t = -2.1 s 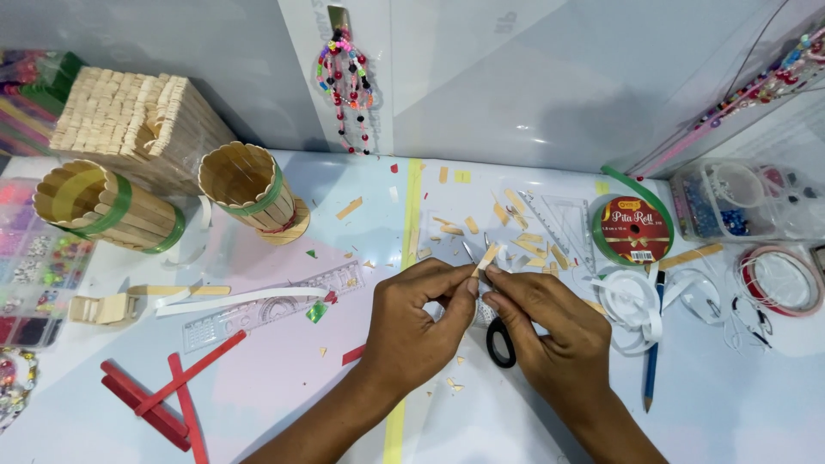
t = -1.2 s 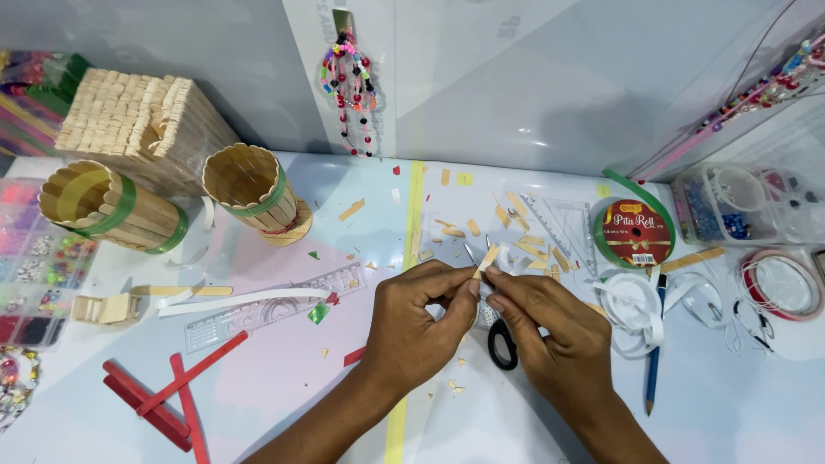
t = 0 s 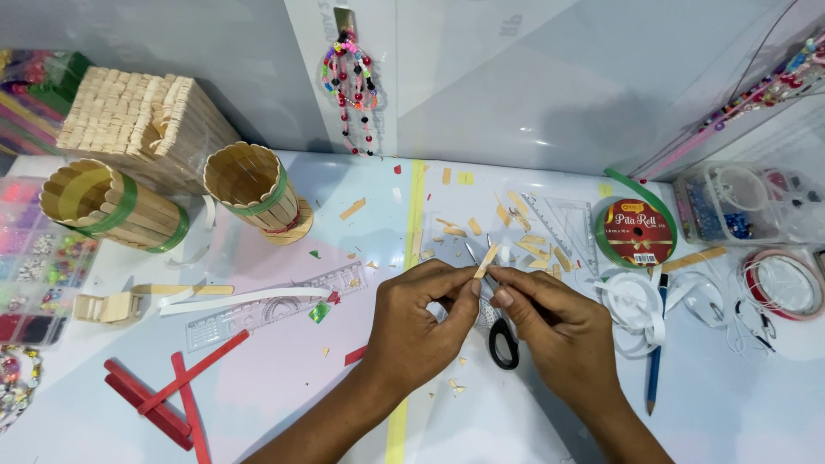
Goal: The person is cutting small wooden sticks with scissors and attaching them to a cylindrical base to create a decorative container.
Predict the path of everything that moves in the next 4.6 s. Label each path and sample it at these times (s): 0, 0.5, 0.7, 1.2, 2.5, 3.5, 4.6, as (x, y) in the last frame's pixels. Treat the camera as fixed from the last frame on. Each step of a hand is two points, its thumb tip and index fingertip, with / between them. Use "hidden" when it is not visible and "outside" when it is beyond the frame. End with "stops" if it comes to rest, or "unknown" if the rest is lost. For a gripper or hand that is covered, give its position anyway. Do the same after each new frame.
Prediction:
notched wooden stick piece with tape: (486, 262) (487, 261) (487, 261) (486, 261) (384, 200) (405, 213) (420, 222)
short notched wooden stick piece: hidden hidden hidden hidden hidden (451, 212) (419, 226)
left hand: (476, 284)/(489, 282) (475, 284)/(491, 279) (477, 285)/(489, 283) (476, 285)/(489, 273) (373, 220)/(381, 210) (393, 234)/(403, 223) (413, 245)/(421, 235)
right hand: (500, 296)/(492, 268) (490, 302)/(492, 265) (492, 300)/(492, 265) (498, 296)/(491, 269) (454, 256)/(444, 255) (460, 223)/(463, 215) (436, 231)/(438, 220)

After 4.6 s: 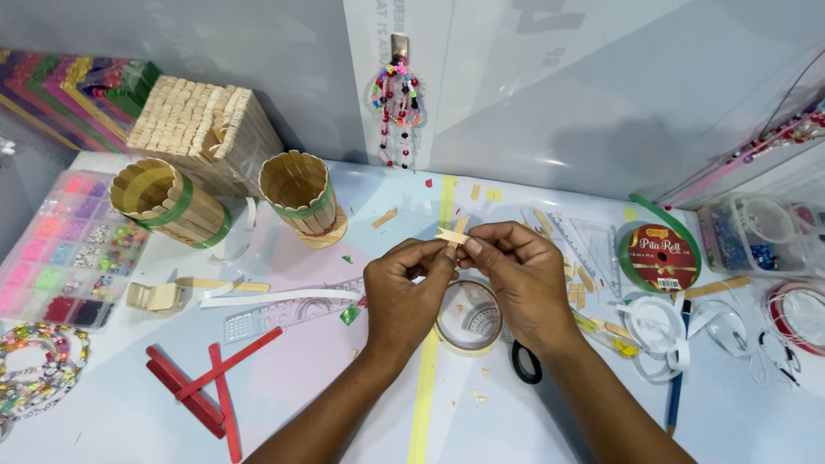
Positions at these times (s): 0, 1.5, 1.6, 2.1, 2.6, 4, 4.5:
right hand: (470, 242)/(471, 232) (468, 239)/(470, 232) (468, 239)/(470, 232) (467, 239)/(465, 239) (469, 234)/(466, 240) (474, 233)/(468, 245) (471, 249)/(472, 256)

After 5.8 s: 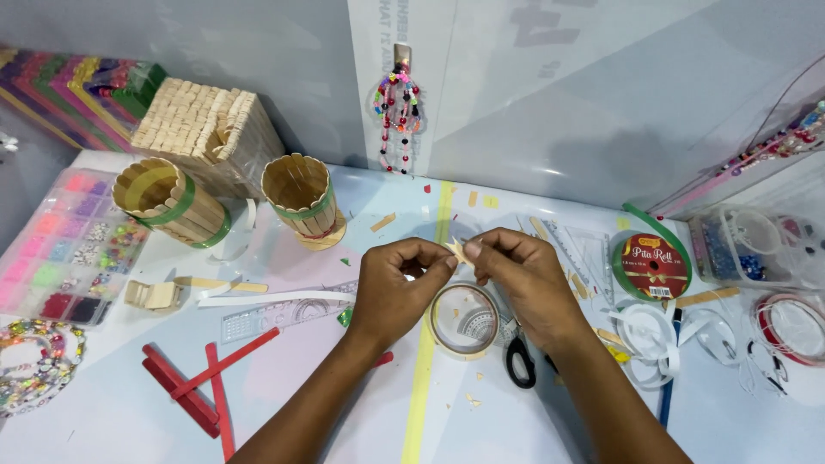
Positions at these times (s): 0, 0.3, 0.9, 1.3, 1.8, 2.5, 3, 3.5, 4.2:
notched wooden stick piece with tape: (460, 250) (462, 251) (463, 252) (463, 255) (464, 256) (513, 216) (472, 242) (462, 240) (442, 238)
short notched wooden stick piece: (459, 250) (461, 251) (462, 252) (462, 255) (463, 256) (510, 216) (469, 242) (462, 240) (442, 238)
footed wooden stick cup with green and red bands: (304, 201) (304, 201) (304, 201) (304, 201) (304, 201) (301, 198) (447, 250) (450, 260) (439, 256)
left hand: (451, 261)/(456, 258) (447, 255)/(454, 261) (450, 269)/(455, 269) (450, 271)/(453, 273) (443, 271)/(449, 271) (341, 205)/(276, 173) (474, 270)/(444, 204) (477, 269)/(454, 213) (460, 254)/(443, 209)
right hand: (467, 243)/(464, 253) (468, 250)/(468, 259) (465, 259)/(461, 258) (465, 260)/(458, 261) (463, 263)/(459, 268) (529, 223)/(521, 222) (496, 236)/(488, 232) (481, 240)/(483, 238) (517, 222)/(511, 216)

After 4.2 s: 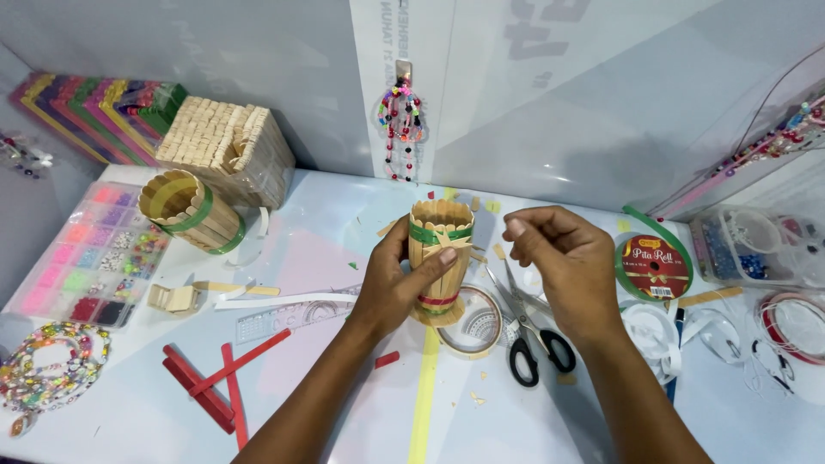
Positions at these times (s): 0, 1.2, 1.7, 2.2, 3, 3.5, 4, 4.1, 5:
notched wooden stick piece with tape: (442, 240) (456, 282) (473, 262) (479, 244) (465, 244) (466, 246) (464, 251) (465, 252) (455, 244)
short notched wooden stick piece: (442, 240) (456, 282) (471, 264) (479, 244) (465, 244) (466, 246) (464, 251) (465, 252) (453, 244)
footed wooden stick cup with green and red bands: (440, 258) (439, 247) (439, 243) (460, 261) (453, 258) (452, 261) (449, 260) stops
left hand: (459, 254)/(443, 213) (452, 257)/(439, 203) (458, 259)/(440, 200) (485, 291)/(454, 212) (481, 288)/(441, 210) (443, 243)/(447, 204) (445, 248)/(443, 203) (461, 265)/(448, 205) (463, 272)/(434, 205)
right hand: (513, 223)/(508, 218) (476, 278)/(472, 273) (494, 259)/(492, 255) (496, 245)/(500, 242) (485, 244)/(486, 245) (486, 242)/(488, 242) (481, 245)/(484, 247) (480, 245)/(483, 246) (476, 241)/(477, 245)

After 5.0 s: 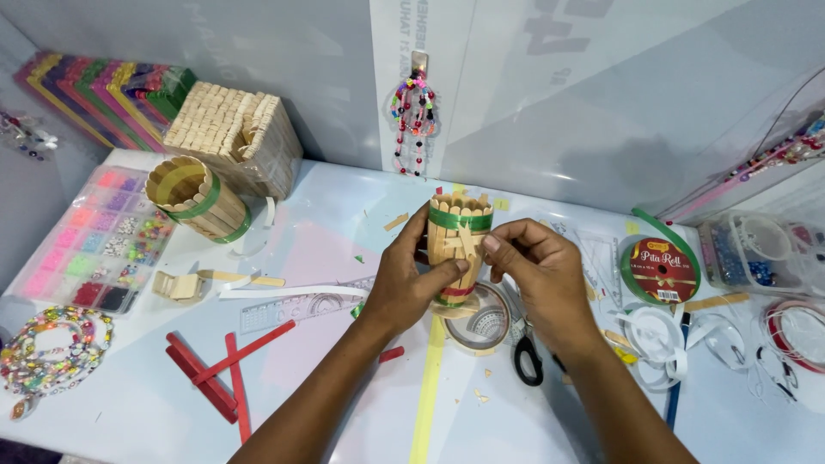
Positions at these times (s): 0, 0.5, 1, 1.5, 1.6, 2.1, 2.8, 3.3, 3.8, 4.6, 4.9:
notched wooden stick piece with tape: (465, 241) (484, 243) (475, 242) (468, 244) (468, 244) (472, 248) (476, 250) (473, 247) (475, 249) (537, 226) (524, 232)
short notched wooden stick piece: (464, 241) (483, 244) (475, 242) (468, 244) (468, 244) (472, 248) (474, 250) (473, 247) (475, 249) (536, 227) (523, 233)
footed wooden stick cup with green and red bands: (458, 251) (464, 257) (461, 259) (455, 257) (455, 257) (459, 253) (459, 252) (459, 252) (458, 254) (354, 188) (341, 190)
left hand: (475, 269)/(446, 200) (478, 280)/(462, 204) (485, 263)/(462, 211) (476, 255)/(452, 213) (478, 255)/(453, 214) (485, 263)/(455, 207) (484, 268)/(452, 206) (484, 265)/(457, 206) (483, 263)/(453, 209) (383, 203)/(318, 142) (375, 204)/(299, 147)
right hand: (488, 238)/(488, 242) (505, 240)/(508, 242) (496, 243)/(498, 238) (516, 231)/(508, 221) (511, 238)/(510, 219) (490, 249)/(494, 245) (492, 247)/(493, 247) (490, 245)/(493, 248) (491, 244)/(496, 239) (554, 217)/(558, 212) (537, 219)/(543, 210)

